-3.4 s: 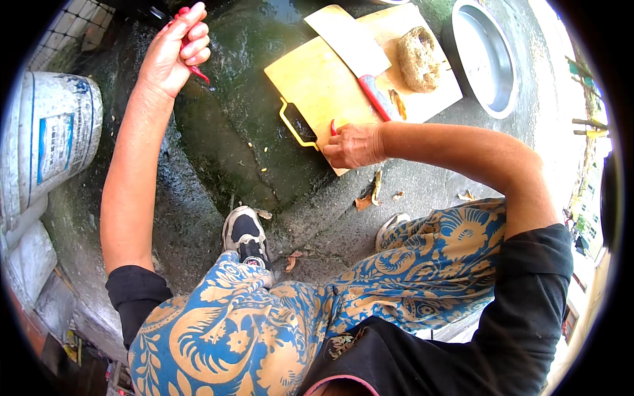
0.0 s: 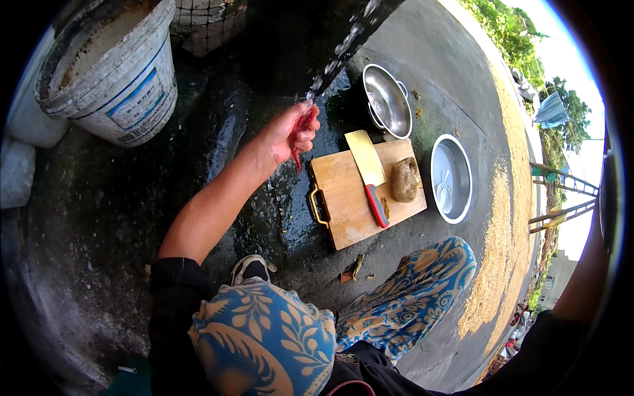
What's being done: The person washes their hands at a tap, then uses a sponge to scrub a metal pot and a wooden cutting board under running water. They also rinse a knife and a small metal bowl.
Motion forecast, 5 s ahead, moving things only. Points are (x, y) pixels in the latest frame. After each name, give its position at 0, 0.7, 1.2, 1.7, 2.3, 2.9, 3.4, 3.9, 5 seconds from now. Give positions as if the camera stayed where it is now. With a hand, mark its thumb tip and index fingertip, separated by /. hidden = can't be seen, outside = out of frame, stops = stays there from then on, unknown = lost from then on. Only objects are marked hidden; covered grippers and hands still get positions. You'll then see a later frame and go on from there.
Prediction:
bunch of red chili peppers: (296, 137) (294, 143) (305, 145) (307, 148) (356, 89) (367, 112) (394, 122) stops
cleaver with red and grey handle: (369, 173) (369, 173) (369, 173) (369, 173) (369, 173) (369, 173) (369, 173) (358, 170) (345, 169)
tan loofah sponge: (404, 179) (404, 179) (404, 179) (404, 179) (406, 178) (398, 162) (395, 161) (395, 160) (389, 161)
left hand: (308, 103)/(314, 113) (305, 114)/(311, 122) (323, 122)/(327, 129) (328, 137)/(327, 141) (386, 100)/(379, 93) (376, 103)/(375, 92) (387, 115)/(385, 107) (376, 199)/(356, 193) (353, 190)/(343, 184)

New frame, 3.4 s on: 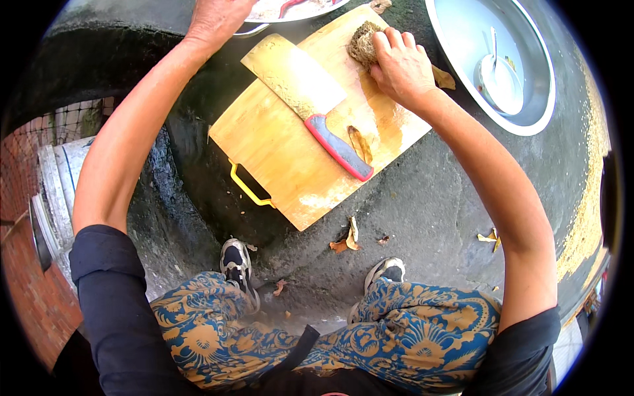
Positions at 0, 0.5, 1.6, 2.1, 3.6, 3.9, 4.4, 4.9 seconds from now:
cleaver with red and grey handle: (304, 97) (303, 94) (258, 116) (158, 240) (111, 197) (109, 174) (105, 160) (94, 130)
tan loofah sponge: (366, 45) (365, 41) (364, 44) (302, 57) hidden hidden hidden hidden
left hand: outside (340, 132)/(310, 131) (266, 151)/(256, 145) (170, 269)/(166, 273) (125, 224)/(130, 224) (122, 207)/(129, 205) (113, 185)/(118, 183) (100, 157)/(107, 150)
right hand: (381, 62)/(378, 40) (378, 60)/(377, 39) (380, 49)/(377, 45) (295, 71)/(297, 45) unknown

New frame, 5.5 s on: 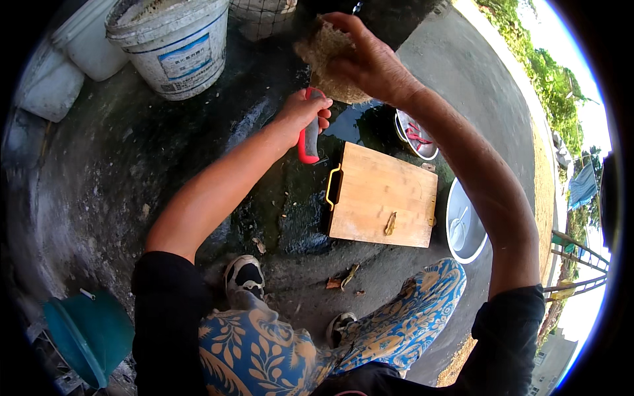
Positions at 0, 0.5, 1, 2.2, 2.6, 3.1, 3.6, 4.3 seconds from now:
cleaver with red and grey handle: (313, 97) (310, 110) (294, 78) (330, 161) (340, 146) (271, 83) (263, 80) (228, 113)
tan loofah sponge: (334, 61) (358, 78) (329, 111) (425, 216) (422, 219) (377, 178) (379, 162) (305, 92)
wooden cutting board with yellow handle: (384, 196) (384, 196) (384, 196) (380, 202) (378, 193) (323, 144) (310, 141) (315, 140)
left hand: (331, 102)/(324, 102) (304, 125)/(295, 129) (297, 80)/(306, 89) (333, 178)/(327, 175) (345, 166)/(339, 166) (283, 99)/(274, 101) (272, 91)/(264, 91) (230, 139)/(225, 142)
right hand: (348, 54)/(339, 24) (360, 71)/(365, 66) (331, 94)/(325, 87) (435, 212)/(432, 212) (432, 214)/(421, 211) (392, 175)/(386, 174) (390, 153)/(392, 157) (297, 106)/(305, 96)

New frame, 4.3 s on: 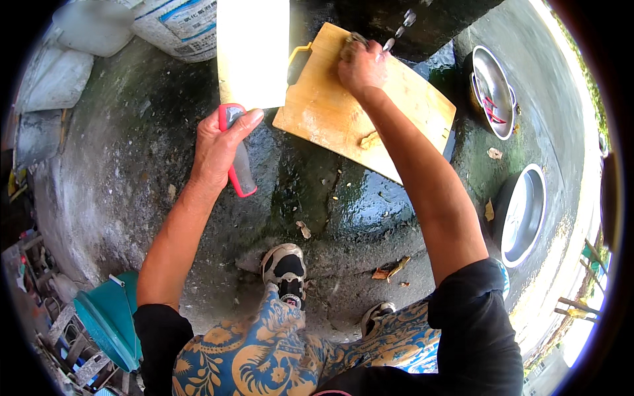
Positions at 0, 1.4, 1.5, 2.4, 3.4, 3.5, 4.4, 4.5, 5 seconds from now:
cleaver with red and grey handle: (250, 79) (274, 60) (271, 60) (283, 72) (274, 74) (271, 74) (293, 70) (296, 74) (300, 70)
tan loofah sponge: (354, 47) (349, 103) (302, 116) (415, 118) (444, 96) (443, 95) (331, 63) (374, 85) (431, 105)
left hand: (256, 114)/(250, 118) (284, 94)/(283, 100) (279, 95)/(278, 100) (288, 108)/(281, 116) (281, 111)/(279, 116) (280, 110)/(279, 115) (297, 109)/(293, 115) (301, 115)/(296, 119) (303, 112)/(300, 117)
right hand: (345, 63)/(353, 51) (354, 125)/(357, 106) (330, 138)/(326, 120) (425, 133)/(422, 124) (424, 102)/(428, 91) (436, 109)/(441, 100) (342, 84)/(337, 70) (385, 104)/(381, 92) (439, 120)/(436, 112)

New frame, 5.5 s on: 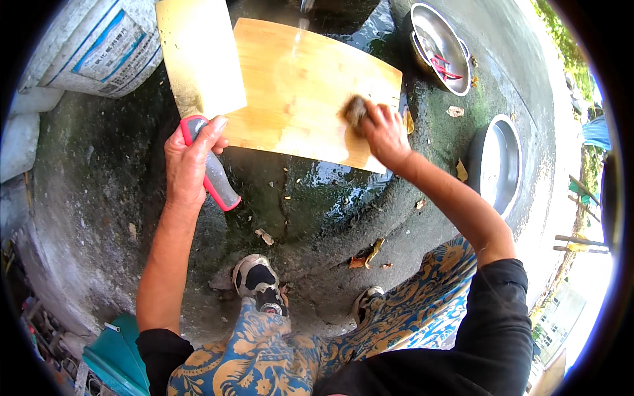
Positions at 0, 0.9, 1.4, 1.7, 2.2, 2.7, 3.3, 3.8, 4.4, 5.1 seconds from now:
cleaver with red and grey handle: (203, 83) (189, 89) (192, 75) (234, 39) (286, 8) (286, 14) (268, 88) (257, 91) (272, 57) (320, 50)
tan loofah sponge: (357, 114) (328, 157) (332, 50) (323, 110) (374, 136) (371, 107) (358, 63) (308, 63) (384, 69) (356, 98)
left hand: (221, 121)/(218, 130) (204, 111)/(204, 116) (210, 104)/(210, 105) (255, 59)/(250, 65) (314, 14)/(312, 21) (306, 30)/(302, 38) (238, 142)/(236, 146) (237, 119)/(236, 99) (245, 93)/(237, 69) (297, 78)/(282, 61)
right hand: (374, 133)/(365, 122) (348, 166)/(332, 158) (345, 63)/(338, 47) (339, 131)/(334, 114) (379, 132)/(378, 116) (377, 100)/(369, 75) (363, 53)/(360, 45) (315, 67)/(312, 36) (380, 60)/(393, 49) (358, 89)/(368, 80)

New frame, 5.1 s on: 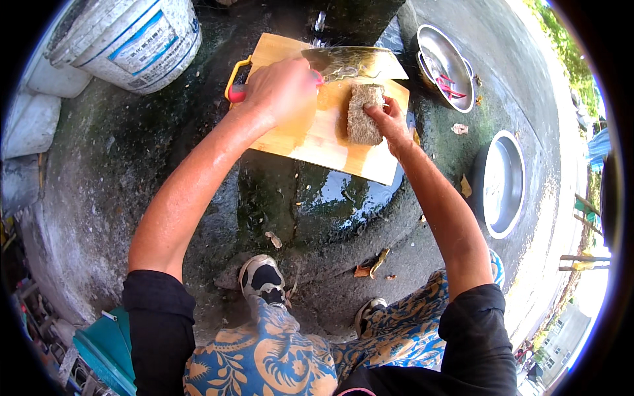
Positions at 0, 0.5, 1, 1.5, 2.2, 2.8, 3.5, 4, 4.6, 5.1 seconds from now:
cleaver with red and grey handle: (335, 66) (313, 53) (288, 60) (227, 78) (296, 49) (304, 49) (299, 62) (313, 56) (257, 53) (230, 66)
tan loofah sponge: (366, 114) (365, 114) (342, 94) (326, 72) outside hidden hidden hidden (563, 58) (419, 108)
left hand: (313, 90)/(301, 74) (305, 68)/(306, 78) (281, 84)/(280, 88) (226, 106)/(228, 111) (294, 78)/(295, 87) (302, 81)/(304, 91) (302, 89)/(303, 98) (319, 84)/(320, 93) (256, 89)/(255, 79) (229, 92)/(227, 86)
right hand: (367, 104)/(376, 98) (365, 105)/(377, 99) (350, 85)/(358, 77) (325, 61)/(323, 56) unknown

